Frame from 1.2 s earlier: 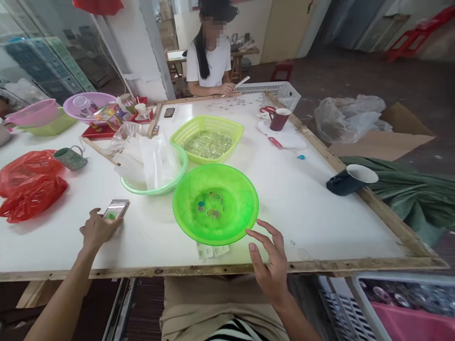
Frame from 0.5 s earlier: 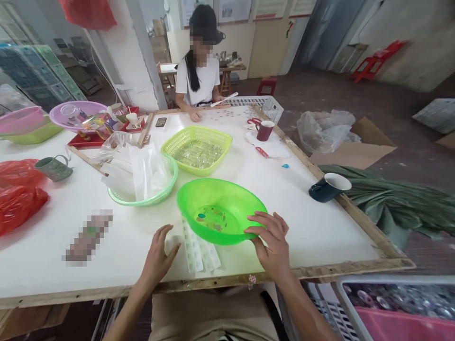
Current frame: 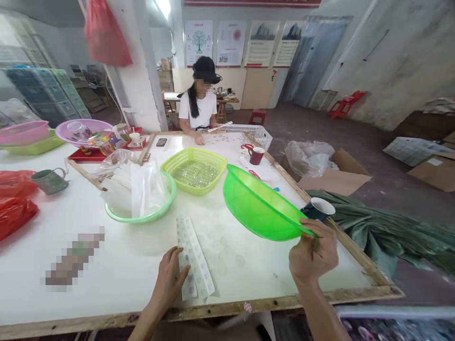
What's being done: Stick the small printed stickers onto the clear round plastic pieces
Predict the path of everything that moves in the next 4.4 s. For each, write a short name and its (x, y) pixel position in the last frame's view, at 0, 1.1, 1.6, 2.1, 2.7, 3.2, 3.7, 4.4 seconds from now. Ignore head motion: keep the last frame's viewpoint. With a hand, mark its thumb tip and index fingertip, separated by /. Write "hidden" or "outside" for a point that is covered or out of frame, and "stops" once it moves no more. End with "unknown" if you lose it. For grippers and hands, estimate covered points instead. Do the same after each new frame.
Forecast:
bright green plastic bowl: (264, 205) outside (97, 214) stops
sticker strip with black prints: (198, 258) (198, 258) (198, 258) (198, 258) (198, 258) (189, 253) (138, 240) (174, 259)
right hand: (308, 231)/(299, 229) outside/(0, 234) (24, 257)/(20, 250) (196, 240)/(192, 239) (244, 264)/(241, 259) (203, 273)/(203, 278) (282, 281)/(283, 271) (226, 270)/(225, 262)

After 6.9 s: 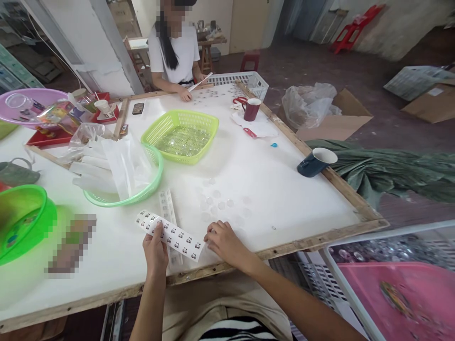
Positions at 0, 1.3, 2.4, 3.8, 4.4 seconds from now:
right hand: (208, 247)/(205, 243) (222, 205)/(218, 202) (222, 203)/(219, 203) unknown

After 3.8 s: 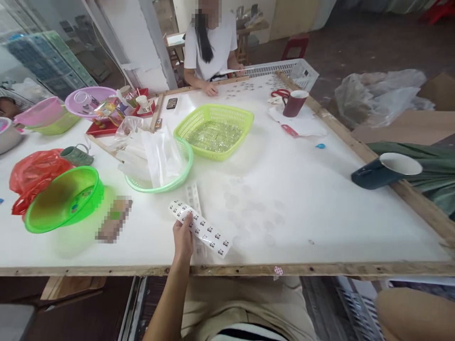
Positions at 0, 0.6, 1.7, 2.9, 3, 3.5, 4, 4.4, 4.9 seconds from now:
sticker strip with black prints: (200, 227) (199, 228) (200, 229) (198, 224) (197, 223) (205, 227) (203, 226) (222, 204) (235, 209)
left hand: (192, 213)/(190, 214) (192, 213)/(191, 214) (194, 214)/(192, 214) (193, 212)/(189, 212) (193, 212)/(190, 212) (203, 218)/(202, 217) (197, 221)/(195, 218) (191, 232)/(187, 222) (183, 217)/(175, 200)

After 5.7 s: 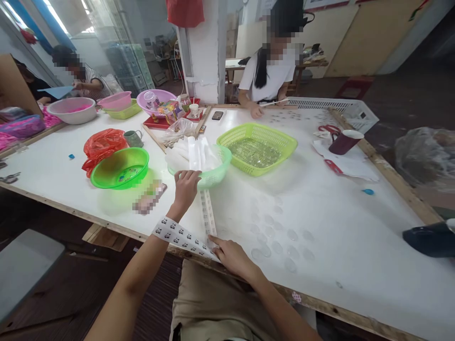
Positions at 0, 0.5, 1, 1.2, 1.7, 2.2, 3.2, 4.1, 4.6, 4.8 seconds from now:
sticker strip with black prints: (188, 240) (186, 249) (188, 260) (189, 260) (188, 261) (188, 263) (240, 257) (235, 276) (240, 251) (243, 252)
left hand: (199, 179)/(203, 175) (202, 200)/(201, 187) (155, 204)/(138, 188) (154, 203)/(139, 191) (153, 202)/(138, 193) (156, 204)/(142, 195) (227, 263)/(225, 257) (233, 292)/(242, 276) (233, 254)/(229, 271) (233, 258)/(230, 274)
right hand: (214, 248)/(209, 236) (217, 248)/(212, 237) (218, 246)/(214, 241) (218, 246)/(215, 242) (218, 246)/(214, 243) (219, 245)/(215, 242) (274, 215)/(266, 207) (249, 290)/(245, 291) (253, 259)/(249, 260) (259, 256)/(257, 249)

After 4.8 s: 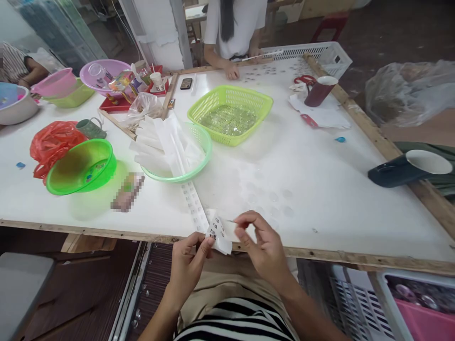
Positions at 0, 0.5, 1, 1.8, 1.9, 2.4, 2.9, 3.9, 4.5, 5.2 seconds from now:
sticker strip with black prints: (220, 232) (221, 283) (232, 266) (234, 267) (233, 267) (236, 266) (236, 266) (239, 266) (231, 266) (217, 239)
small printed sticker: hidden (248, 217) (236, 199) (237, 214) stops
left hand: (211, 240)/(211, 255) (207, 270)/(195, 292) (221, 256)/(208, 273) (224, 256)/(213, 273) (223, 255)/(213, 272) (226, 255)/(217, 271) (226, 254)/(217, 270) (229, 254)/(220, 270) (219, 247)/(214, 265) (207, 231)/(191, 211)
right hand: (235, 233)/(233, 226) (253, 214)/(259, 204) (244, 225)/(238, 203) (240, 213)/(240, 196) (240, 213)/(240, 197) (241, 213)/(242, 196) (237, 217)/(231, 202) (253, 208)/(253, 211) (251, 213)/(250, 207) (225, 230)/(226, 222)

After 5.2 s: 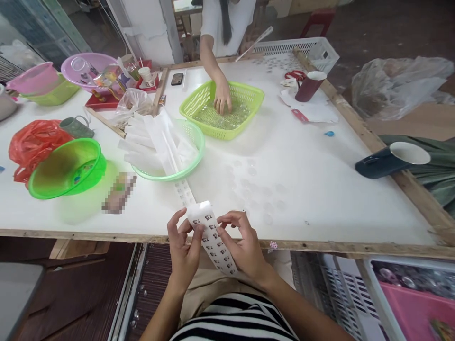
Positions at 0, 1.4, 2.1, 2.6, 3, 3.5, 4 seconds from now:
sticker strip with black prints: (212, 238) (225, 240) (224, 242) (225, 243) (224, 243) (221, 240) (217, 253)
left hand: (202, 230)/(184, 211) (222, 232)/(221, 240) (220, 233)/(220, 239) (221, 233)/(220, 240) (219, 233)/(219, 239) (217, 226)/(216, 237) (221, 230)/(222, 226)
right hand: (220, 228)/(221, 220) (229, 222)/(233, 203) (267, 215)/(270, 202) (261, 203)/(260, 205) (254, 203)/(254, 204) (233, 225)/(236, 219) (229, 231)/(232, 233)

